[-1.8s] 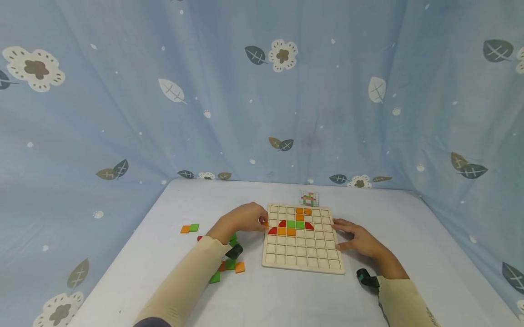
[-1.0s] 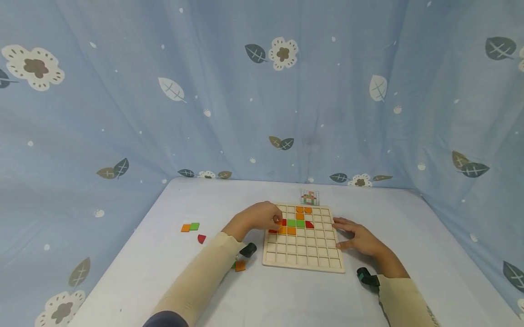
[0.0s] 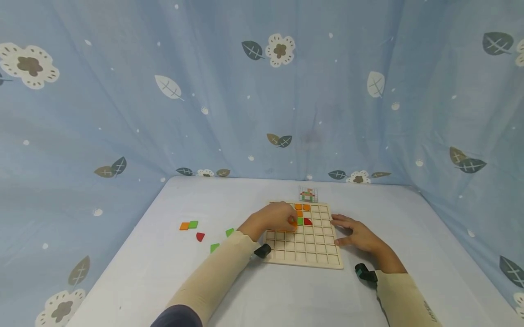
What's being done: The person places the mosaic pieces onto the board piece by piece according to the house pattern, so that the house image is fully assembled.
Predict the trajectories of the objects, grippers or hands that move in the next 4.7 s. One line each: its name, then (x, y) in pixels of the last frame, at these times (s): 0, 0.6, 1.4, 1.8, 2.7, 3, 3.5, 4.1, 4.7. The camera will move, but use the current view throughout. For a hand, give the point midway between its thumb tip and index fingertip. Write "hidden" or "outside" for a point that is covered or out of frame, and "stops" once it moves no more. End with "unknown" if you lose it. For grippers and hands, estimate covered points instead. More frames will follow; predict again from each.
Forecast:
orange square tile: (292, 221) (300, 224) (300, 226) stops
left hand: (295, 229) (302, 230) (301, 233) (301, 232) (275, 229) (265, 227) (238, 226) (221, 224) (204, 225)

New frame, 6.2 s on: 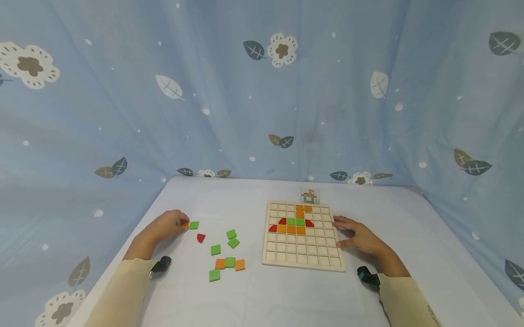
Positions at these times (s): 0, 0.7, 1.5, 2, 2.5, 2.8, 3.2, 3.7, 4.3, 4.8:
orange square tile: (186, 224) (198, 217) (231, 216) (251, 215) (266, 215) (274, 215) (287, 217) (296, 220) (307, 224) (311, 226)
left hand: (183, 228) (197, 221) (230, 220) (252, 219) (267, 220) (276, 220) (290, 223) (299, 228) (310, 232) (313, 233)

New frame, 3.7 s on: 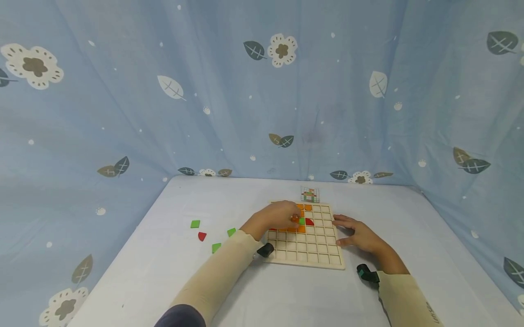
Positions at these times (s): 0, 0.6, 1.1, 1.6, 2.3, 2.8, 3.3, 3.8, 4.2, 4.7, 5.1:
orange square tile: (296, 219) (307, 223) (311, 225) (312, 226) stops
left hand: (299, 226) (310, 230) (313, 232) (311, 232) (312, 234) (303, 231) (281, 226) (257, 226) (239, 229) (219, 231) (208, 233)

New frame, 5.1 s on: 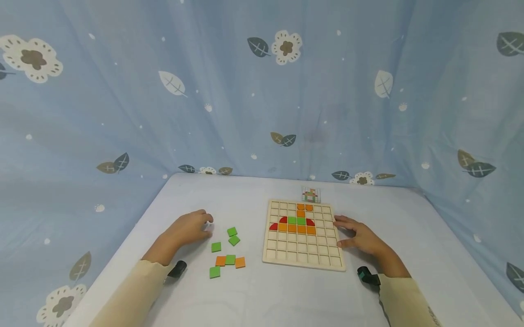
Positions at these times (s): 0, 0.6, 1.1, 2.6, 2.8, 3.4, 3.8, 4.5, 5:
red quarter-circle tile: hidden (203, 232) (210, 228) (246, 220) (253, 221) (273, 220) (285, 220) (301, 222) (312, 224)
left hand: (208, 232) (201, 234) (206, 233) (244, 226) (251, 226) (272, 225) (284, 226) (300, 228) (311, 230)

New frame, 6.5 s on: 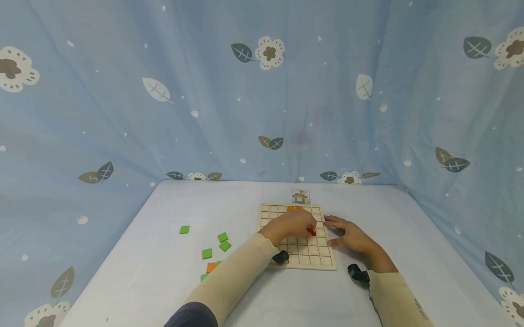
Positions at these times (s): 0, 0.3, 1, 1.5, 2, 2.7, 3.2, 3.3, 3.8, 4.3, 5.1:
left hand: (310, 237) (310, 237) (292, 232) (275, 232) (258, 236) (220, 235) (202, 235) (198, 234) (184, 231) stops

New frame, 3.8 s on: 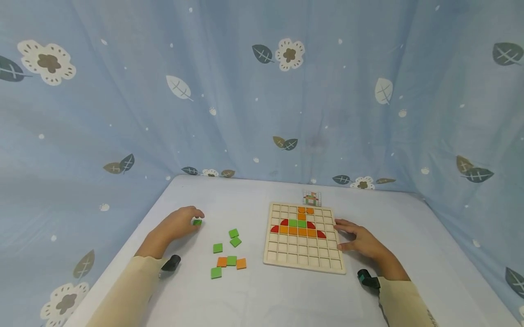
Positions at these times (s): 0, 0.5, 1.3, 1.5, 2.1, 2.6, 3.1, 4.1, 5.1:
green square tile: (197, 223) (197, 223) (199, 222) (201, 222) (218, 222) (235, 220) (253, 227) (267, 227) (280, 233)
left hand: (197, 225) (195, 226) (196, 227) (199, 227) (217, 226) (234, 226) (253, 233) (268, 235) (280, 241)

